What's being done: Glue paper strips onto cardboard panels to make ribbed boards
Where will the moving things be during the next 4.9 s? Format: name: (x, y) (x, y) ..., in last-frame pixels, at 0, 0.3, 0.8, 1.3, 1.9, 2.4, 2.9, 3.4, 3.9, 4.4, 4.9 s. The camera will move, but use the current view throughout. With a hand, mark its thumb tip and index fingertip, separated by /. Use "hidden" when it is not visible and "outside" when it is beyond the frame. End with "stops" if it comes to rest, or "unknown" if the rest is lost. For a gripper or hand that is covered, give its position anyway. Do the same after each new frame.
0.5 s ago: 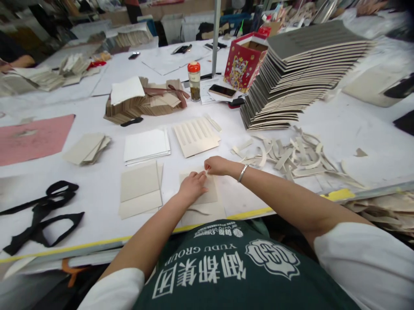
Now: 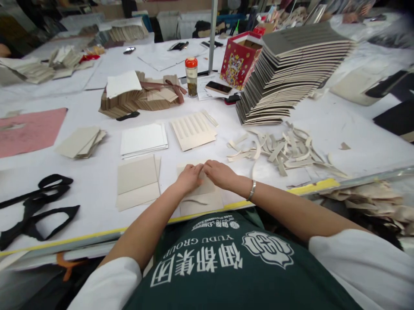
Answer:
beige paper strip: (205, 174) (213, 202) (254, 175) (245, 156) hidden hidden hidden hidden hidden hidden hidden
beige paper strip: hidden hidden hidden hidden (204, 175) (205, 177) (205, 173) (198, 171) (208, 199) (215, 213) hidden
left hand: (203, 181)/(205, 166) (204, 180)/(210, 171) (197, 199)/(198, 189) (213, 157)/(215, 150) (197, 165)/(196, 164) (197, 167)/(197, 167) (194, 182)/(194, 170) (198, 187)/(197, 173) (199, 188)/(200, 173) unknown
right hand: (209, 175)/(206, 174) (218, 228)/(215, 229) (258, 158)/(259, 160) (258, 149)/(254, 141) (204, 165)/(207, 171) (202, 168)/(204, 173) (204, 167)/(204, 173) (199, 170)/(199, 170) (210, 211)/(209, 211) (227, 218)/(224, 217) (199, 166)/(201, 171)

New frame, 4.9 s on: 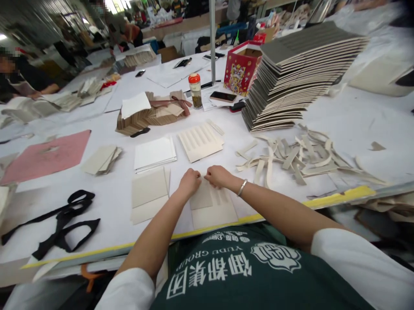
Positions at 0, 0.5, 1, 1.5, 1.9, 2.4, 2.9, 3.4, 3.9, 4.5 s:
beige paper strip: (208, 189) (210, 189) (203, 180) (205, 191) (212, 228) hidden hidden hidden hidden hidden
beige paper strip: hidden hidden hidden hidden hidden (202, 192) (202, 189) (202, 188) (195, 194) (203, 225)
left hand: (199, 181)/(200, 177) (203, 178)/(202, 178) (202, 201)/(202, 188) (202, 200)/(202, 181) (202, 199)/(203, 185) (195, 184)/(196, 178) (197, 181)/(197, 180) (196, 201)/(195, 189) (197, 200)/(194, 182) (198, 202)/(202, 188)
right hand: (207, 178)/(210, 182) (208, 179)/(208, 184) (206, 178)/(203, 174) (208, 196)/(207, 195) (219, 249)/(218, 250) (210, 174)/(215, 178) (202, 180)/(204, 185) (202, 179)/(202, 180) (198, 194)/(199, 193) (210, 237)/(207, 238)

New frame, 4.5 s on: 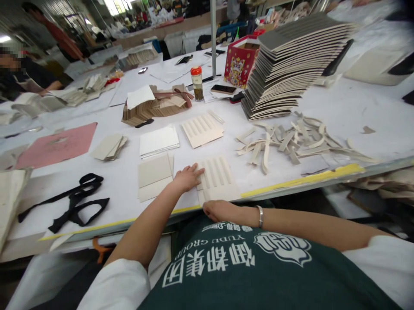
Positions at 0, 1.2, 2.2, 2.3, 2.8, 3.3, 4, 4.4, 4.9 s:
beige cardboard panel: (217, 181) (213, 184) (215, 179) (214, 175) (214, 175) (209, 174) (201, 128) stops
left hand: (199, 182)/(203, 169) (191, 167)/(192, 161) unknown
right hand: (210, 208)/(207, 210) (195, 166)/(199, 169) (193, 167)/(194, 166) (189, 181)/(187, 171) (242, 150)/(241, 142) (224, 162)/(222, 161) (239, 153)/(234, 151) (214, 175)/(209, 171) (219, 167)/(215, 163)

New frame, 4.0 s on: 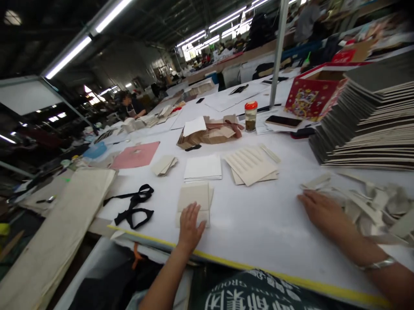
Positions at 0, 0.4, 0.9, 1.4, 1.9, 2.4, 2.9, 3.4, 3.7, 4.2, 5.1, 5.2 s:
beige cardboard panel: (193, 204) (196, 206) (197, 199) (247, 233) (246, 231) (245, 233) (246, 229) (243, 231) (244, 231) (245, 232) stops
beige paper strip: hidden hidden hidden hidden (259, 206) (259, 207) (316, 272) hidden hidden hidden hidden hidden
left hand: (204, 219)/(202, 206) (201, 231)/(197, 208) (202, 227)/(206, 218) (260, 231)/(255, 215) (265, 235)/(258, 210) (265, 236)/(260, 208) (261, 236)/(261, 217) (249, 205)/(255, 198) (253, 202)/(260, 198) (252, 213)/(256, 203) (254, 236)/(255, 208) (253, 237)/(257, 211)
right hand: (304, 208)/(295, 201) (262, 227)/(256, 218) (272, 223)/(266, 214) (270, 237)/(266, 224) (259, 201)/(256, 198) (262, 207)/(258, 203) (348, 276)/(329, 262) (261, 206)/(263, 213) (261, 206)/(262, 213) (260, 208)/(260, 215) (258, 220)/(256, 217) (259, 235)/(257, 232)

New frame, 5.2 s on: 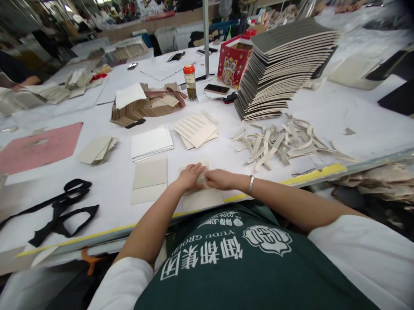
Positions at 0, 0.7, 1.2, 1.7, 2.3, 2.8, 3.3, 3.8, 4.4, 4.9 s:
beige paper strip: (204, 177) (246, 163) hidden hidden hidden hidden hidden hidden hidden hidden
beige paper strip: hidden hidden (204, 174) (204, 176) (203, 178) (201, 172) (198, 169) (198, 187) (220, 203) hidden
left hand: (204, 188)/(205, 168) (199, 179)/(199, 167) (198, 166)/(197, 165) (199, 167)/(199, 164) (198, 167)/(197, 166) (197, 172)/(197, 166) (198, 186)/(197, 171) (199, 191)/(196, 170) (198, 190)/(203, 182) (201, 184)/(202, 182)
right hand: (208, 184)/(206, 183) (250, 156)/(246, 154) (203, 164)/(205, 170) (203, 166)/(204, 169) (200, 167)/(203, 171) (201, 168)/(202, 172) (202, 169)/(198, 166) (209, 196)/(207, 197) (229, 196)/(228, 194) (208, 180)/(207, 182)

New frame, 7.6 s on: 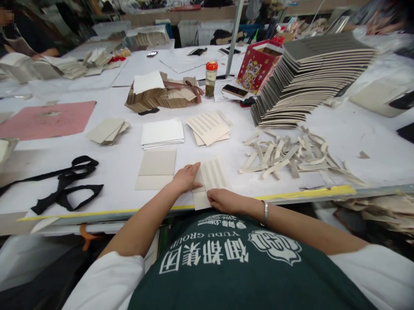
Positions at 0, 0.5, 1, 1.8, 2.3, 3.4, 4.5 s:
beige paper strip: (207, 189) (213, 203) hidden hidden hidden hidden hidden
beige paper strip: hidden hidden (202, 175) (201, 172) (199, 166) (195, 163) (202, 182)
left hand: (201, 185)/(200, 164) (201, 185)/(206, 172) (194, 168)/(197, 162) (197, 163)/(201, 158) (194, 182)/(193, 174) (195, 185)/(195, 172) (195, 186)/(196, 165)
right hand: (210, 197)/(209, 198) (223, 212)/(222, 212) (207, 160)/(209, 165) (201, 164)/(203, 169) (201, 162)/(199, 161) (197, 162)/(195, 158) (207, 196)/(203, 193)

